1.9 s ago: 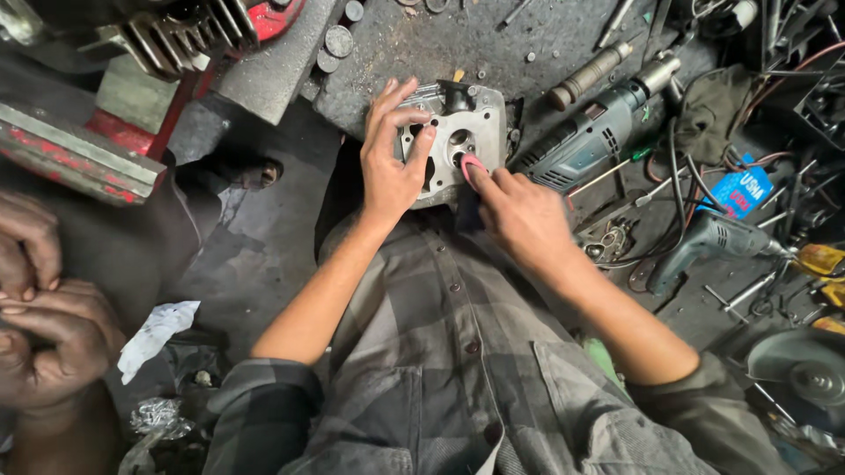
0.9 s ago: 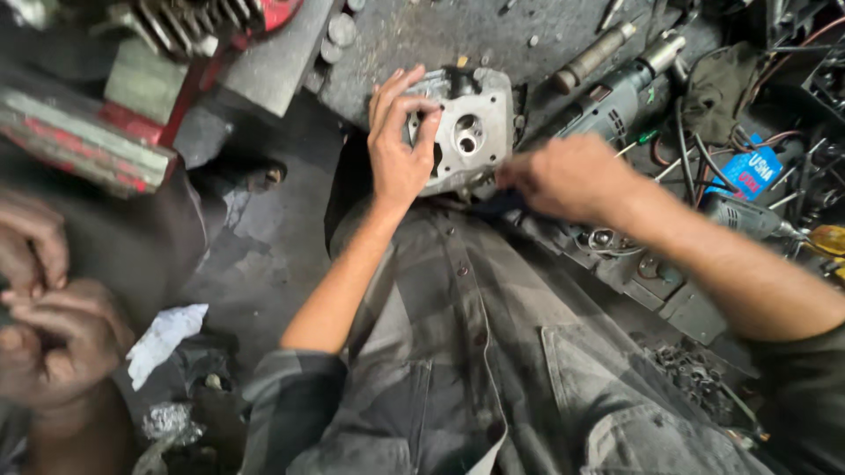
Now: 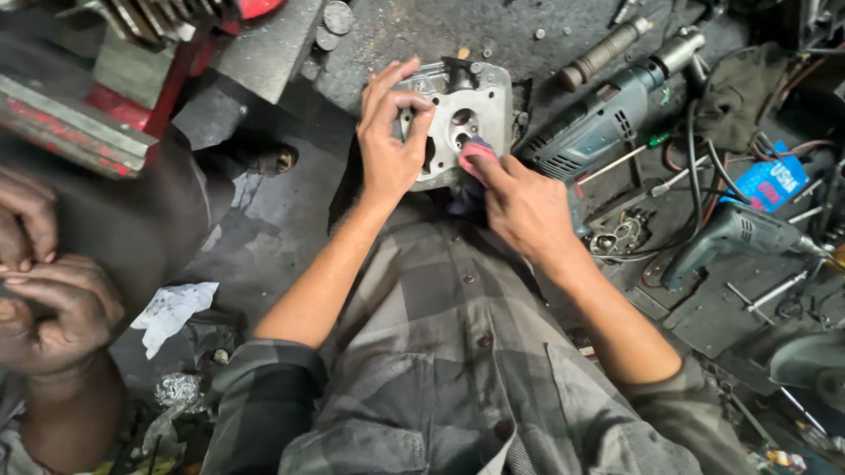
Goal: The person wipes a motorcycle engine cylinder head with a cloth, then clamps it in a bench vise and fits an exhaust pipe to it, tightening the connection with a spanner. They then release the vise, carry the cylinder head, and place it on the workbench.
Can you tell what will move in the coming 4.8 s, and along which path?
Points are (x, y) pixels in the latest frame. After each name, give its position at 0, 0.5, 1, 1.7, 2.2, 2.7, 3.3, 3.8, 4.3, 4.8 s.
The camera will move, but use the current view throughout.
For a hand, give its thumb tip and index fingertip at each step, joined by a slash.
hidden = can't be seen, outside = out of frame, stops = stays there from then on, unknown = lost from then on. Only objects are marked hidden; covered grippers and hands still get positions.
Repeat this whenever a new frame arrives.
silver square cylinder head: (456, 125) (450, 127) (457, 143) (499, 249) (521, 261) (521, 272) (517, 225) (474, 97) (514, 103) (514, 103)
navy cloth with red trim: (471, 185) (478, 217) (512, 201) (561, 311) (565, 305) (563, 291) (542, 266) (475, 159) (551, 152) (527, 113)
left hand: (429, 108)/(423, 104) (435, 181)/(407, 90) (427, 221)/(411, 107) (468, 349)/(434, 214) (494, 359)/(474, 214) (515, 377)/(506, 265) (444, 300)/(421, 187) (403, 156)/(435, 63) outside (527, 143)/(530, 139)
right hand: (496, 193)/(484, 164) (498, 195)/(485, 195) (552, 172)/(527, 146) (618, 265)/(583, 216) (613, 261)/(581, 214) (597, 250)/(557, 204) (601, 227)/(552, 196) (506, 116)/(504, 102) (605, 123)/(576, 127) (590, 114)/(534, 106)

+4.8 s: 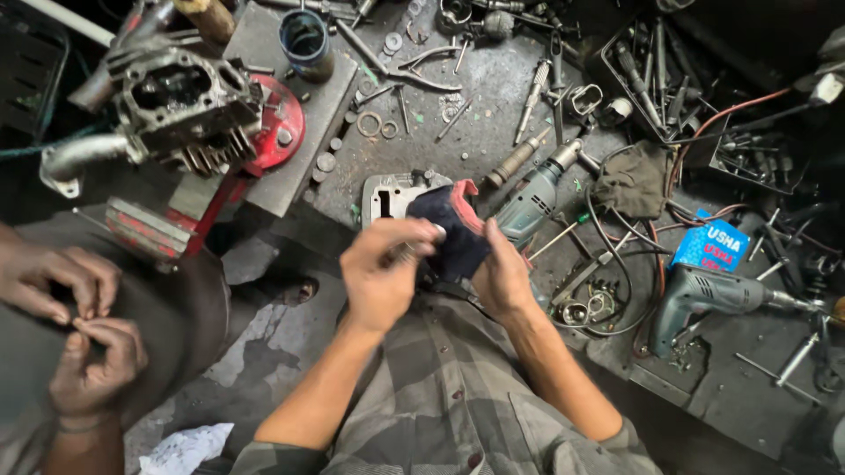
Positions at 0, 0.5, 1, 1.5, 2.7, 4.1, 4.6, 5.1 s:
navy cloth with red trim: (449, 227) (390, 256) (418, 241) (407, 238) (521, 303) (566, 287) stops
thin metal engine valve: (416, 244) (475, 302) (478, 310) (458, 289) (393, 238) hidden hidden hidden
left hand: (426, 241)/(419, 237) (473, 305)/(471, 319) (475, 324)/(477, 328) (447, 330)/(443, 343) (372, 246)/(370, 221) (355, 265)/(351, 249) (352, 303)/(342, 283) (308, 288)/(318, 279)
right hand: (492, 222)/(454, 222) (505, 259)/(471, 276) (501, 272)/(469, 279) (470, 270)/(437, 265) (565, 280)/(561, 274) (462, 248)/(459, 234) (453, 210)/(454, 209) (739, 131)/(742, 122)

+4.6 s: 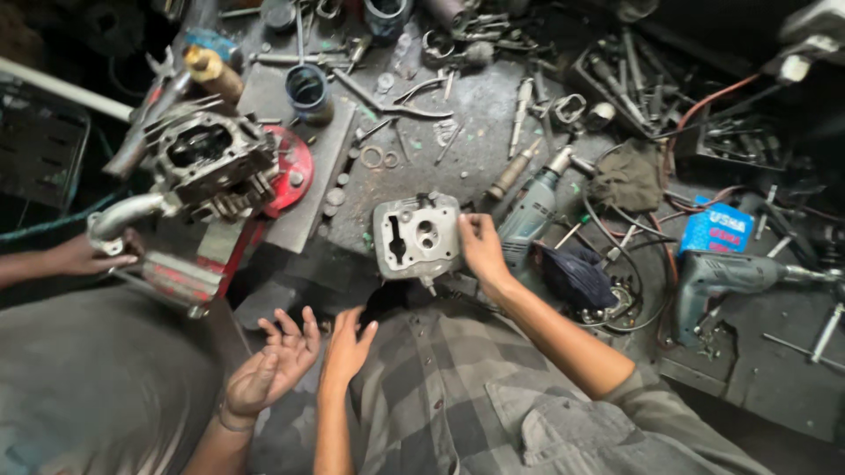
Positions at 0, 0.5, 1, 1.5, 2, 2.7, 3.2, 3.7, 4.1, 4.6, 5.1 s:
silver square cylinder head: (417, 237) (417, 237) (417, 237) (417, 237) (417, 237) (417, 237) (273, 413) hidden hidden hidden hidden
finned cylinder head with curved pipe: (211, 158) (211, 158) (211, 158) (211, 158) (211, 158) (211, 158) (211, 158) (218, 128) (553, 17) (728, 200) (499, 321)
left hand: (375, 324)/(362, 307) (332, 314)/(340, 304) (372, 388)/(364, 369) (373, 380)/(363, 368) (379, 374)/(369, 361) (401, 371)/(388, 359) (362, 365)/(338, 357) (508, 296)/(535, 278) (543, 285)/(529, 279) (391, 336)/(382, 328) (409, 345)/(427, 285)
right hand: (460, 222)/(461, 222) (714, 113)/(715, 105) (799, 110)/(805, 118) (462, 241)/(479, 232) (476, 264)/(481, 253) (496, 273)/(494, 252) (298, 176)/(271, 109) (257, 150)/(205, 55) (591, 51)/outside (807, 241)/(734, 182) (526, 305)/(474, 349)

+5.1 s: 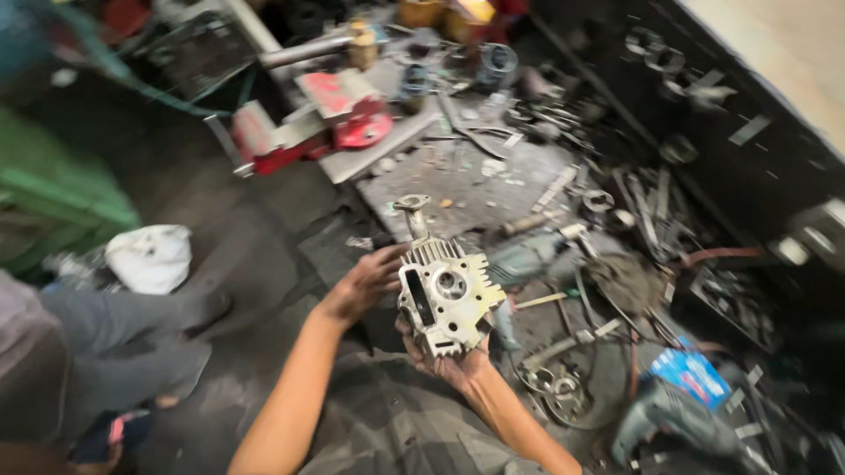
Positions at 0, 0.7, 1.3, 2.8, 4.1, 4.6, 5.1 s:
finned cylinder head with curved pipe: (446, 296) (224, 292) (23, 306) (84, 34) (127, 26) (156, 47) (156, 43)
steel vise handle: (227, 144) (227, 144) (227, 144) (227, 144) (266, 216) (269, 205) (251, 178)
red sliding vise jaw: (256, 136) (256, 136) (256, 136) (256, 136) (277, 172) (284, 171) (274, 164)
left hand: (368, 268)/(408, 251) (158, 250)/(232, 216) outside outside outside/(180, 19) outside/(207, 45) outside/(207, 43)
right hand: (475, 292)/(415, 300) (270, 269)/(271, 317) (185, 209)/(191, 216) (221, 178)/(261, 166) (249, 193)/(257, 192) (241, 187)/(249, 183) (224, 161)/(234, 154)

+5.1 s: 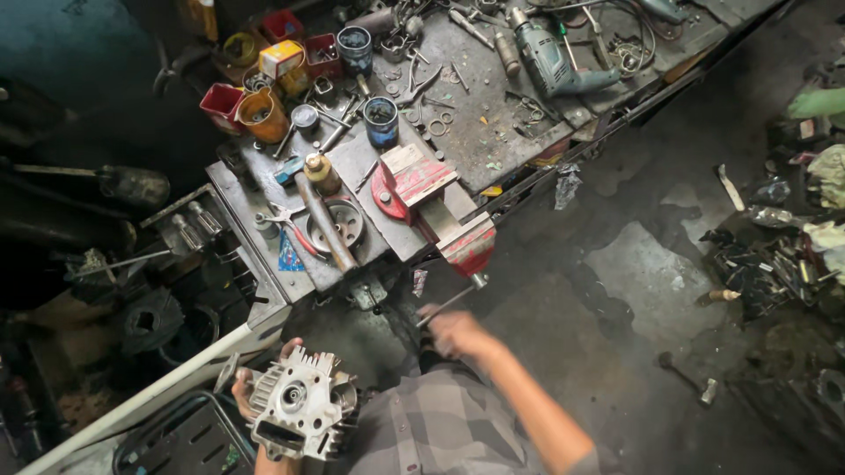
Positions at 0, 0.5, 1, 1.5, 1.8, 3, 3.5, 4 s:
finned cylinder head with curved pipe: (301, 402) (304, 396) (311, 378) (322, 282) (320, 255) (407, 171) stops
steel vise handle: (449, 302) (452, 297) (457, 292) (466, 288) (496, 251) (508, 239) stops
red sliding vise jaw: (469, 245) (463, 244) (462, 241) (460, 236) (460, 237) (458, 229) stops
left hand: (238, 374)/(300, 341) (244, 364)/(295, 331) (242, 343)/(301, 310) (246, 278)/(294, 234) (234, 252)/(284, 208) (437, 101)/(407, 97) (436, 95)/(414, 107) (424, 96)/(411, 107)
right hand: (442, 322)/(431, 313) (440, 317)/(434, 314) (440, 305)/(437, 308) (446, 305)/(444, 296) (512, 263)/(502, 254) (521, 232)/(517, 216) (523, 246)/(514, 244) (533, 235)/(522, 230)

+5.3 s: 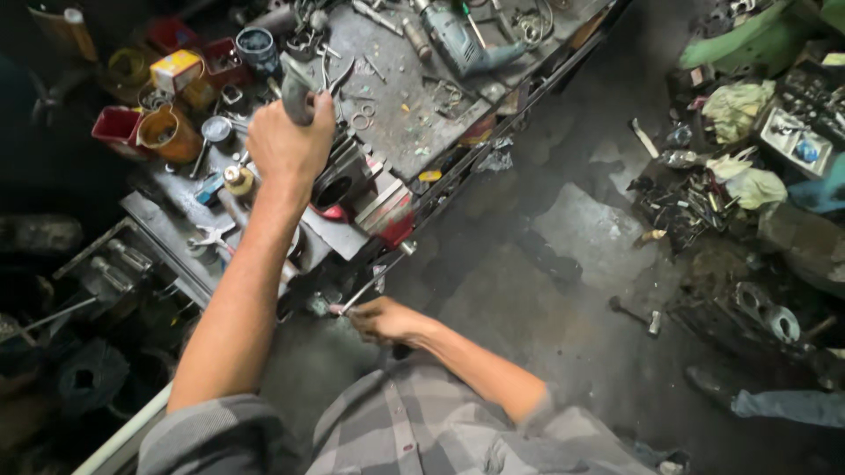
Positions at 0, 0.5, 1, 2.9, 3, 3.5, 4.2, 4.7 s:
steel vise handle: (374, 281) (371, 286) (388, 267) (378, 271) (374, 267) (429, 224) (404, 260) (413, 242)
right hand: (349, 314)/(351, 326) (342, 338)/(332, 332) (397, 285)/(381, 277) (371, 302)/(370, 302) (378, 298)/(373, 304) (438, 213)/(435, 191) (401, 271)/(401, 260) (411, 241)/(410, 216)

